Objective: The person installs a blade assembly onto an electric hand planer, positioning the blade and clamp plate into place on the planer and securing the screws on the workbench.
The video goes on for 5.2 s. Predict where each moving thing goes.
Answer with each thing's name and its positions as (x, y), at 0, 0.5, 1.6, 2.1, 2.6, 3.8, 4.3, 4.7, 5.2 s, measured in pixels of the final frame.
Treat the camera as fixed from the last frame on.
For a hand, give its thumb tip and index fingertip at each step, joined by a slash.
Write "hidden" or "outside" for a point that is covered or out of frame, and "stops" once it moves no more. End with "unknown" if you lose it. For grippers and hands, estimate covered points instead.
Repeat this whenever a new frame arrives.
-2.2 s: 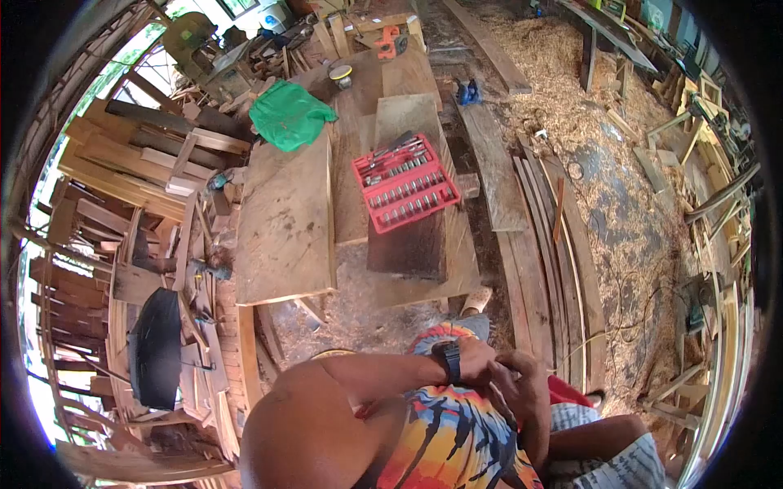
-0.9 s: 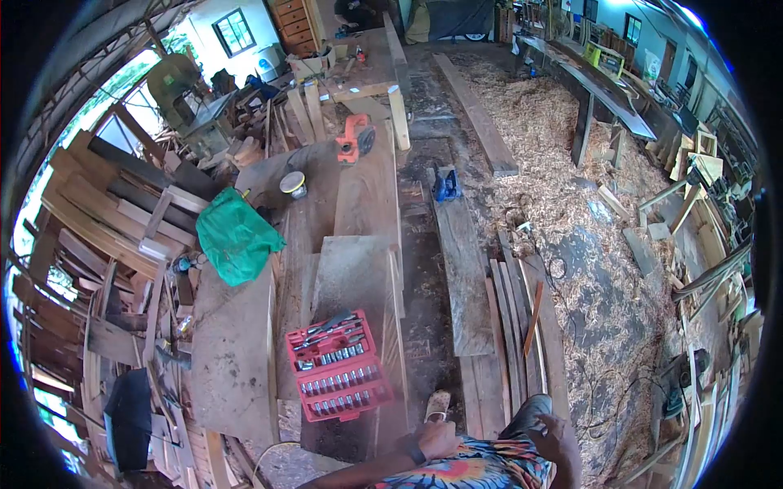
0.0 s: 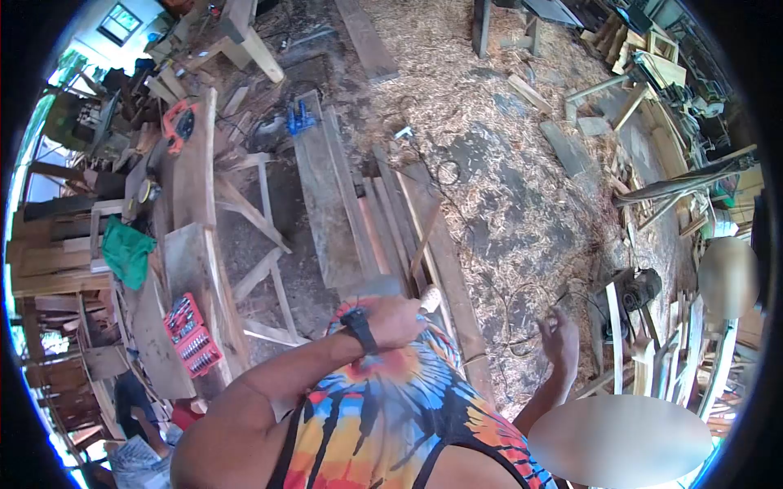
left hand: (425, 321)/(411, 316) (429, 238)/(418, 241) (332, 34)/(326, 42) outside outside outside outside outside outside
right hand: (539, 322)/(551, 308) (483, 229)/(490, 214) (413, 60)/(416, 63) outside outside outside outside outside outside

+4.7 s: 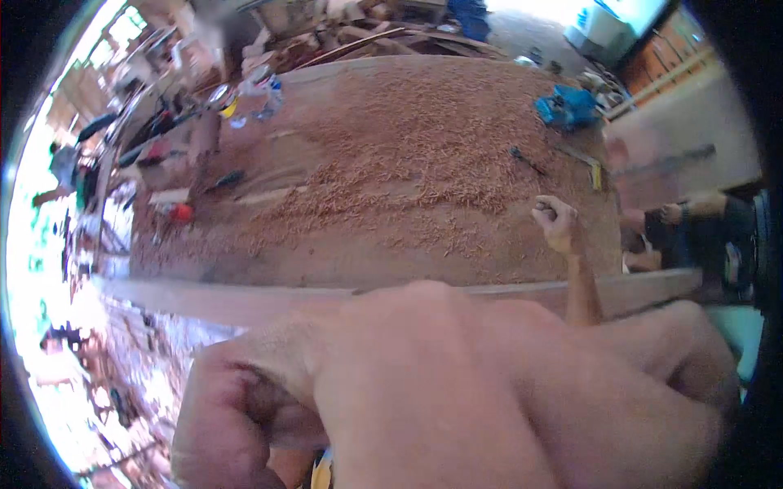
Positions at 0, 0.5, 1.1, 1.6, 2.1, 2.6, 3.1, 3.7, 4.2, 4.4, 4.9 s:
socket wrench with red and black handle: (527, 160) (525, 158) (518, 166) (512, 173) (323, 243) (234, 437) (161, 407) (117, 387) (108, 355) (94, 345) (81, 335)
left hand: outside (696, 375)/(708, 331) (708, 401)/(729, 310) (348, 405)/(429, 384) (260, 447)/(262, 433) (235, 441)/(231, 438) (162, 413)/(162, 414) (119, 390)/(122, 387) (110, 359)/(110, 359) (94, 346)/(96, 349) (84, 338)/(82, 338)
right hand: (535, 211)/(539, 198) (536, 168)/(535, 154) (524, 161)/(522, 150) (500, 168)/(501, 158) (299, 263)/(301, 256) (238, 437)/(233, 429) (169, 412)/(169, 407) (116, 386)/(114, 387) (107, 357)/(109, 359) (95, 347)/(96, 348) (83, 334)/(82, 334)

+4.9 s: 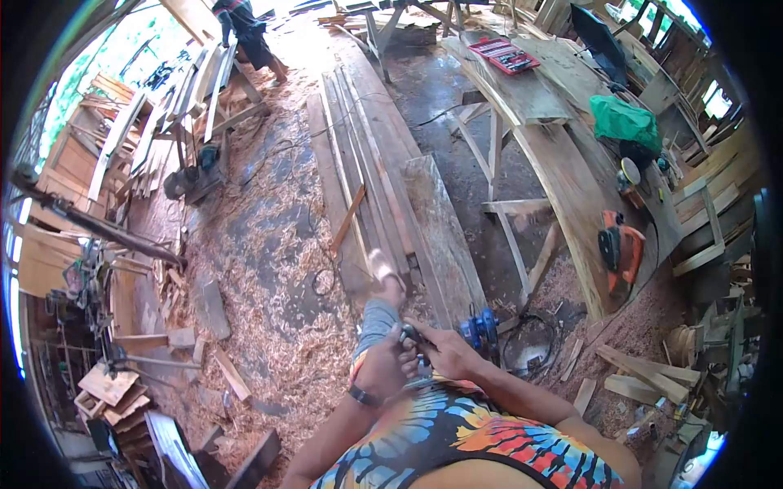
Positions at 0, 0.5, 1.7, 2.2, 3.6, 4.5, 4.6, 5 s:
socket wrench with red and black handle: (414, 336) (336, 149) (381, 14) outside outside outside stops
left hand: (395, 325)/(406, 345) (326, 144)/(324, 150) (374, 9)/(370, 14) outside outside outside outside outside
right hand: (421, 344)/(407, 318) (336, 160)/(332, 152) (381, 17)/(383, 17) outside outside outside outside outside

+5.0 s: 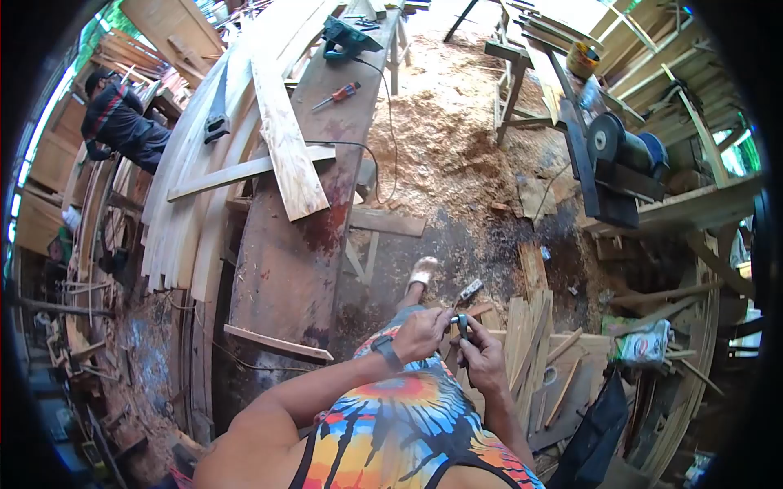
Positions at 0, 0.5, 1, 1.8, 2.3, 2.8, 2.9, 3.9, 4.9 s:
socket wrench with red and black handle: (462, 329) (493, 190) (463, 117) (469, 52) (440, 23) (392, 14) (382, 19) (375, 11) (375, 11)
dark four-hole blade clamp plate: hidden (364, 24) (364, 24) (364, 24) (364, 24) (364, 24) (364, 24) (364, 19) (409, 2)
left hand: (454, 317)/(444, 321) (485, 192)/(481, 204) (454, 138)/(454, 152) (452, 83)/(453, 92) (428, 48)/(434, 60) (362, 23)/(355, 25) (359, 23)/(352, 26) (351, 10)/(348, 13) (360, 10)/(357, 13)
right hand: (462, 340)/(462, 314) (496, 219)/(491, 200) (474, 146)/(462, 137) (468, 83)/(453, 76) (446, 50)/(435, 49) (398, 36)/(392, 36) (390, 40)/(382, 39) (372, 21)/(375, 24) (413, 6)/(413, 6)

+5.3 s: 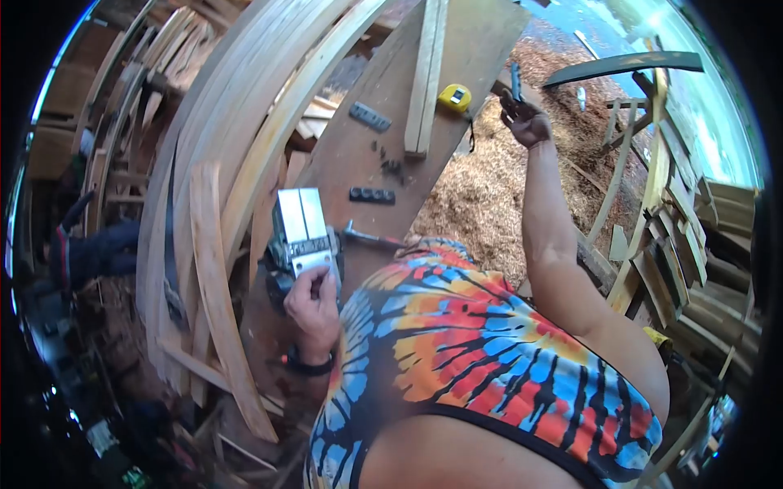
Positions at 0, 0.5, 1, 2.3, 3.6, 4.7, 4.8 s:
dark four-hole blade clamp plate: (516, 83) (488, 98) (345, 237) (347, 253) (340, 163) stops
dark four-hole blade clamp plate: (372, 196) (372, 196) (372, 196) (372, 196) (381, 203) (368, 246) (367, 249)
left hand: (330, 276)/(325, 270) (343, 271)/(338, 266) (318, 262)/(320, 245) (311, 259)/(319, 270) (316, 264)/(317, 255) (336, 265)/(326, 246) (338, 267)/(328, 244)
right hand: (522, 97)/(513, 92) (497, 116)/(494, 113) (378, 227)/(373, 220) (370, 228)/(362, 230) (407, 231)/(396, 204) (396, 231)/(385, 236) (393, 232)/(382, 237)

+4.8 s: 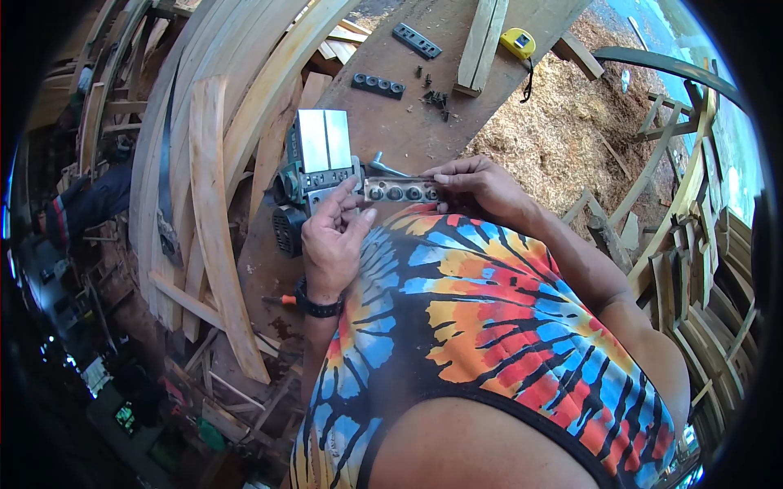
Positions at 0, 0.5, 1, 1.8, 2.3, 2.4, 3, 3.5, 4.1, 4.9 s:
dark four-hole blade clamp plate: (403, 191) (397, 189) (400, 201) (468, 154) (472, 155) (470, 154) (453, 171) (432, 192) (390, 217) (357, 235)
left hand: (367, 209)/(356, 180) (357, 201)/(360, 206) (368, 201)/(372, 208) (378, 207)/(377, 197) (384, 207)/(384, 198) (385, 204)/(384, 196) (390, 206)/(386, 197) (378, 195)/(384, 200) (348, 220)/(354, 241) (314, 245)/(323, 268)
right hand: (439, 176)/(423, 180) (432, 176)/(427, 191) (425, 190)/(431, 200) (485, 156)/(484, 159) (488, 161)/(487, 166) (490, 158)/(487, 164) (478, 167)/(473, 175) (458, 186)/(453, 189) (426, 211)/(414, 211) (389, 228)/(371, 231)

